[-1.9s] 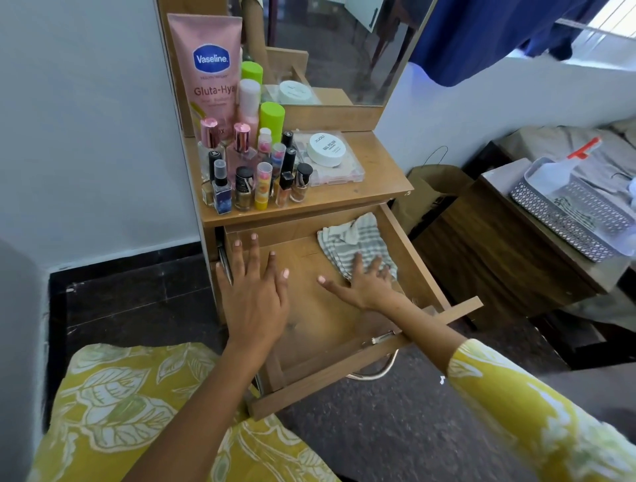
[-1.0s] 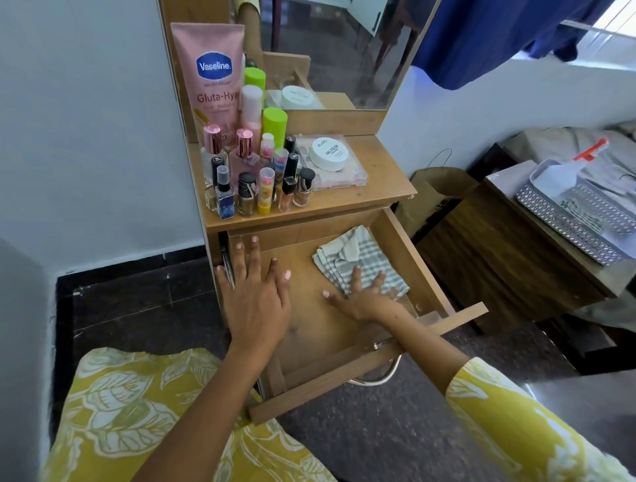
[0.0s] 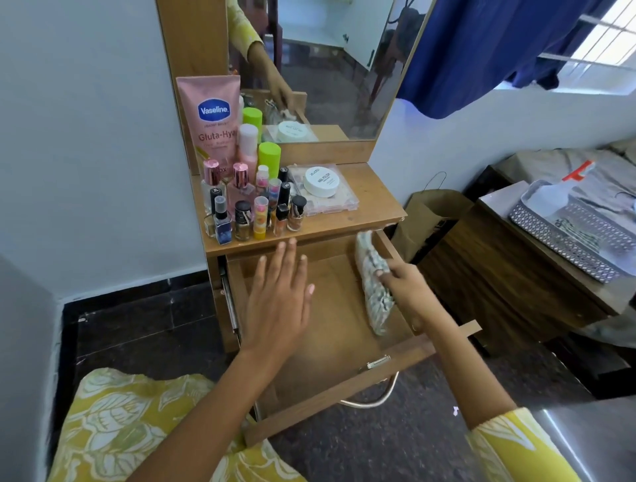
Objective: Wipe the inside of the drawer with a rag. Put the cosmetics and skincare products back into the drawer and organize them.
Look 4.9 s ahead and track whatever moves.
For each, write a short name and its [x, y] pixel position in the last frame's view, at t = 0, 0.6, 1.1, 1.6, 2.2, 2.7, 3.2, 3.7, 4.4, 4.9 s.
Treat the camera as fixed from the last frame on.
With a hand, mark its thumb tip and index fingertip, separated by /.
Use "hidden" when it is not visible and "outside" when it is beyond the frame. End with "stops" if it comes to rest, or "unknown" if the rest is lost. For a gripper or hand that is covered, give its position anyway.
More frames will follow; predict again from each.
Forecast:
striped grey and white rag: [374, 281] [383, 135] [382, 184] [372, 187] stops
small blue spray bottle: [223, 223] [223, 223] [223, 223] [223, 223] [223, 223] [223, 218] [235, 239] [267, 274] [249, 270] [246, 267]
left hand: [311, 281]/[302, 254] [344, 253]/[330, 213] [341, 254]/[329, 215] [335, 261]/[330, 222] [215, 249]/[204, 232] [228, 224]/[215, 193] [237, 245]/[234, 225] [251, 296]/[250, 265] [251, 304]/[246, 269] [252, 294]/[255, 268]
right hand: [379, 270]/[370, 274] [394, 146]/[395, 136] [354, 181]/[355, 189] [351, 245]/[346, 231] [249, 274]/[241, 268] [263, 272]/[254, 262] [243, 274]/[252, 245] [261, 286]/[265, 270] [255, 280]/[252, 275] [258, 277]/[256, 274]

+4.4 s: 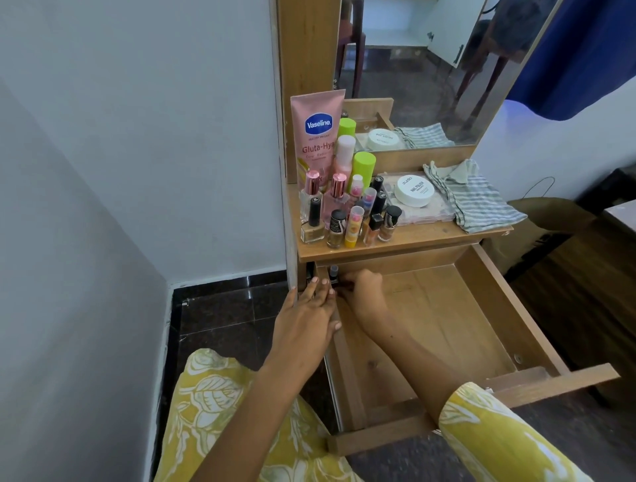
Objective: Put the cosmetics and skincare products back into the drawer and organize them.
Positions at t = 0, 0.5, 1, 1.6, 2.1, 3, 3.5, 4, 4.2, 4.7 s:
yellow lip balm tube: [354, 227] [354, 227] [354, 226] [365, 286] [346, 277] hidden hidden hidden hidden hidden
left hand: [339, 311]/[335, 276] [341, 301]/[345, 275] [335, 304]/[336, 270] [336, 305]/[336, 271] [335, 301]/[336, 270] [346, 301]/[358, 265] [357, 287]/[366, 247] [366, 285]/[363, 245] stops
right hand: [340, 286]/[337, 281] [344, 284]/[342, 281] [354, 238]/[364, 199] [360, 285]/[369, 278] [346, 283]/[348, 275] [377, 249]/[378, 247] [370, 231]/[403, 215] [365, 234]/[395, 210] [367, 230]/[395, 206] [372, 237]/[387, 208]

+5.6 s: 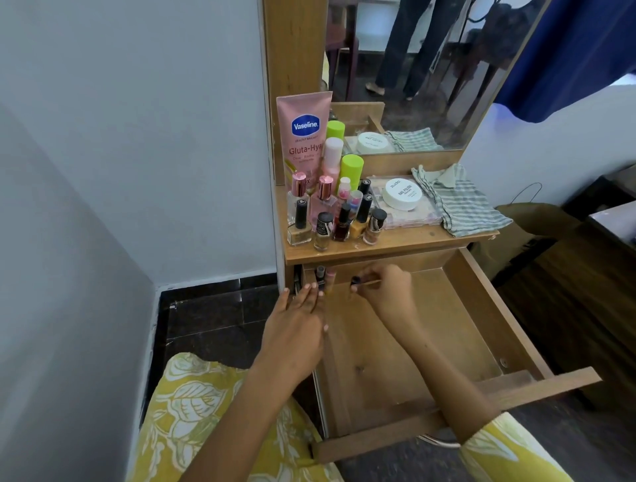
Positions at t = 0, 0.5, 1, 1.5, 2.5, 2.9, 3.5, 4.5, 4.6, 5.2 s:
small peach cosmetic with black cap: [355, 286] [339, 281] [339, 281] hidden hidden hidden hidden hidden hidden [338, 277]
blue and purple lip balm tube: [354, 203] [354, 203] [354, 203] [354, 203] [354, 203] [354, 203] [354, 203] [356, 225] [358, 234] [357, 287]
rose gold nail polish: [375, 226] [375, 226] [375, 226] [375, 226] [405, 223] stops
yellow nail polish: [361, 218] [361, 218] [361, 218] [361, 218] [361, 218] [363, 215] [381, 215] stops
left hand: [327, 311]/[325, 277] [319, 314]/[323, 277] [319, 314]/[324, 276] [353, 288]/[355, 247] [350, 288]/[358, 243] [354, 285]/[360, 243] [349, 287]/[358, 244] [340, 290]/[339, 246] [340, 290]/[337, 247] [324, 291]/[327, 252]
right hand: [354, 288]/[356, 279] [345, 289]/[344, 278] [350, 286]/[341, 283] [368, 286]/[359, 279] [385, 234]/[402, 232] [350, 228]/[369, 210] [375, 234]/[388, 221] [355, 231]/[358, 224] [358, 240]/[363, 236] [365, 278]/[364, 273]

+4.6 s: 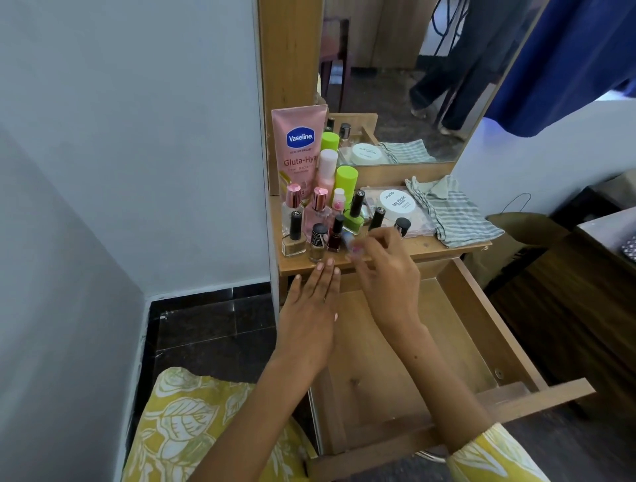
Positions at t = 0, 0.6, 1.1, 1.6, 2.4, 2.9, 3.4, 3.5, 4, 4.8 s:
blue and purple lip balm tube: [353, 245] [352, 299] [342, 292] stops
pink lip balm tube: [338, 201] [338, 201] [338, 201] [338, 201] [339, 200] [354, 230] [357, 248] [365, 264] [363, 294] [353, 289]
left hand: [334, 301]/[332, 258] [319, 303]/[322, 263] [321, 302]/[323, 261] [332, 305]/[330, 264] [341, 302]/[336, 263] stops
right hand: [353, 251]/[358, 247] [360, 289]/[358, 284] [344, 296]/[342, 292] [365, 292]/[360, 287] [362, 229]/[340, 184] [354, 231]/[355, 229] [366, 260]/[368, 259] [374, 276]/[376, 270] [362, 293]/[365, 288] [356, 300]/[357, 292]

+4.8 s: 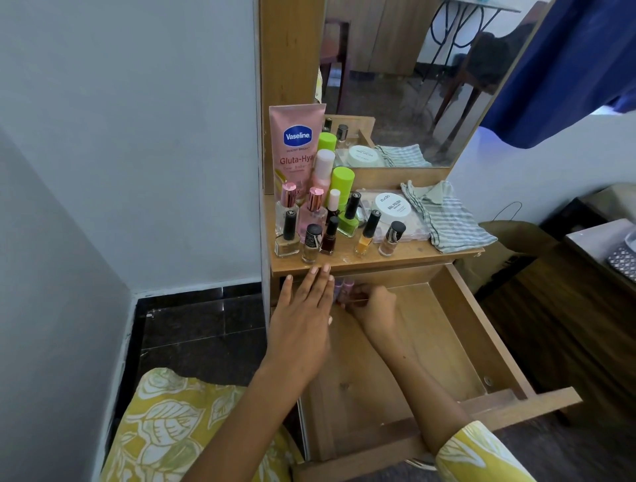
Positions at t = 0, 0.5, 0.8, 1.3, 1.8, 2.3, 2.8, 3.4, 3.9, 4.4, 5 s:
yellow nail polish: [368, 234] [368, 234] [368, 234] [368, 234] [368, 234] [368, 234] [368, 234] [368, 234] [368, 234] [368, 234] [369, 265]
square beige nail polish: [288, 237] [288, 237] [288, 238] [308, 284] [334, 317] [314, 319] [312, 307] stops
gold glitter nail polish: [312, 244] [312, 244] [312, 244] [312, 244] [312, 244] [312, 244] [312, 244] [324, 276] [336, 307] [324, 309] [324, 309]
left hand: [331, 304]/[332, 262] [287, 256]/[272, 235] [292, 252]/[280, 234] [309, 294]/[302, 279] [288, 303]/[285, 270] [287, 298]/[287, 273] [298, 275]/[290, 251] [329, 280]/[323, 263] [290, 292]/[299, 275] [294, 285]/[297, 265] [371, 234]/[380, 211]
right hand: [348, 303]/[349, 294] [319, 309]/[314, 302] [320, 311]/[316, 301] [314, 305]/[324, 271] [322, 317]/[331, 310] [319, 326]/[314, 314] [316, 331]/[310, 314] [325, 288]/[334, 271] [330, 314]/[334, 298] [333, 325]/[327, 310] [349, 305]/[341, 295]

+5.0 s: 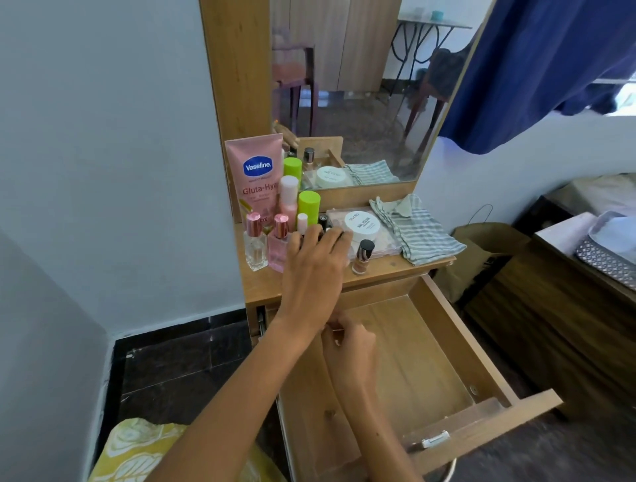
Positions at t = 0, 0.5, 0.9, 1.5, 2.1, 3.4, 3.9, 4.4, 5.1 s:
rose gold nail polish: [363, 257] [363, 257] [363, 257] [363, 257] [363, 257] [340, 321] [330, 329] [325, 328] [325, 328]
yellow nail polish: [338, 285] [340, 313] [341, 330] [326, 339] [315, 331] stops
dark red nail polish: [300, 261] [300, 261] [300, 261] [300, 261] [300, 261] [300, 261] [300, 261] [302, 261] [335, 314]
left hand: [339, 255]/[346, 231] [343, 309]/[341, 298] [295, 350]/[295, 325] [297, 342]/[298, 331] [287, 331]/[290, 315] [280, 324]/[283, 300] [276, 332]/[279, 313] [309, 287]/[299, 244] [346, 316]/[336, 305]
right hand: [327, 328]/[317, 318] [326, 315]/[325, 303] [328, 329]/[325, 336] [318, 338]/[327, 336] [331, 342]/[321, 331] [331, 327]/[339, 318] [339, 347]/[335, 333] [337, 318]/[327, 307] [320, 320]/[320, 311]

